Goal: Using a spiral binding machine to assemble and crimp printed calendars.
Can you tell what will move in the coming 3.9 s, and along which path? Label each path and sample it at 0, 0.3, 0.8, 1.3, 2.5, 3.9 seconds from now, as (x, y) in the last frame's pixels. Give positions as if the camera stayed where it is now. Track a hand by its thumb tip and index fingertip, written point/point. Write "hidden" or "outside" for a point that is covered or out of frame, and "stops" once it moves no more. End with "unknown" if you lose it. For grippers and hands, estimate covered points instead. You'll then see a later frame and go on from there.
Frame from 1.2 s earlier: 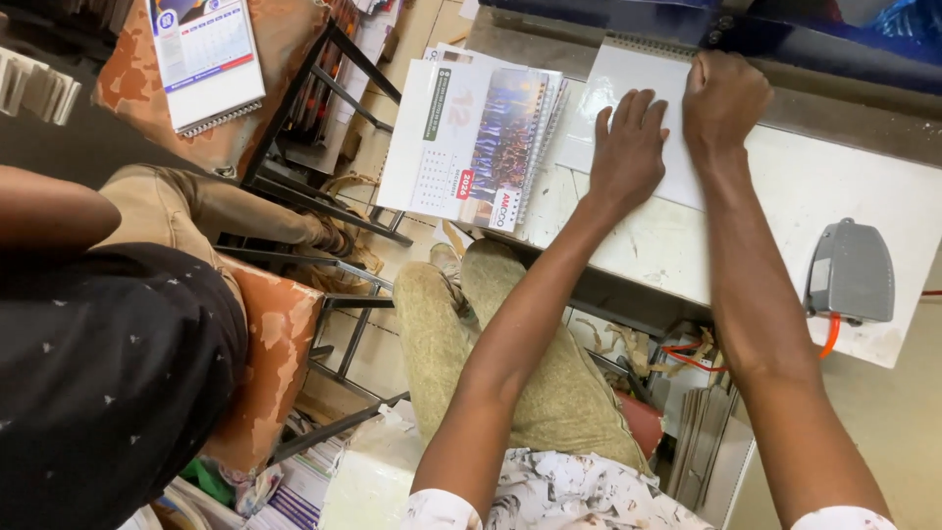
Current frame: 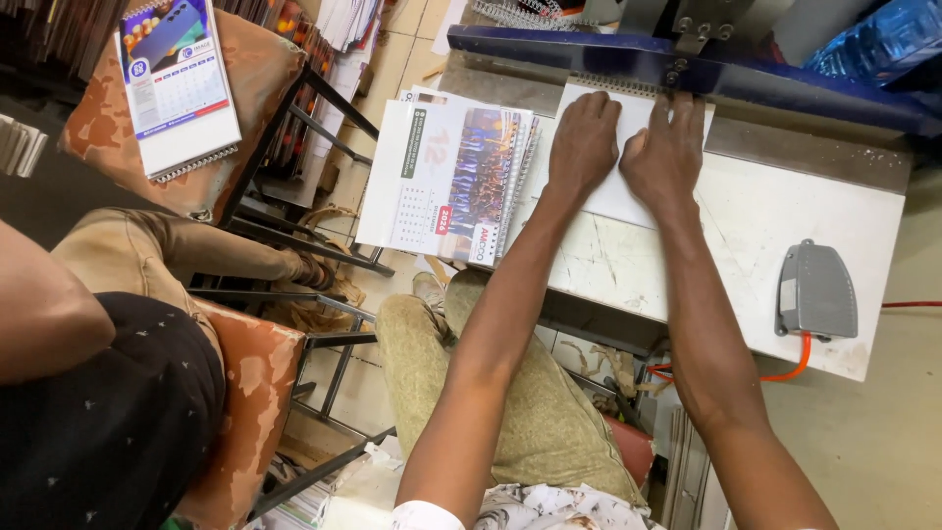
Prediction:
white spiral-bound desk calendar with Happy New Year cover: (630, 150) (630, 155) (629, 150) (628, 155) (628, 164) (528, 451)
left hand: (606, 120)/(609, 113) (614, 119)/(617, 99) (611, 109)/(613, 86) (603, 216)/(607, 188) (607, 218)/(608, 195) (440, 331)/(436, 329)
right hand: (644, 133)/(664, 97) (644, 134)/(667, 109) (639, 134)/(645, 96) (637, 139)/(647, 98) (787, 233)/(808, 225) (563, 425)/(576, 423)

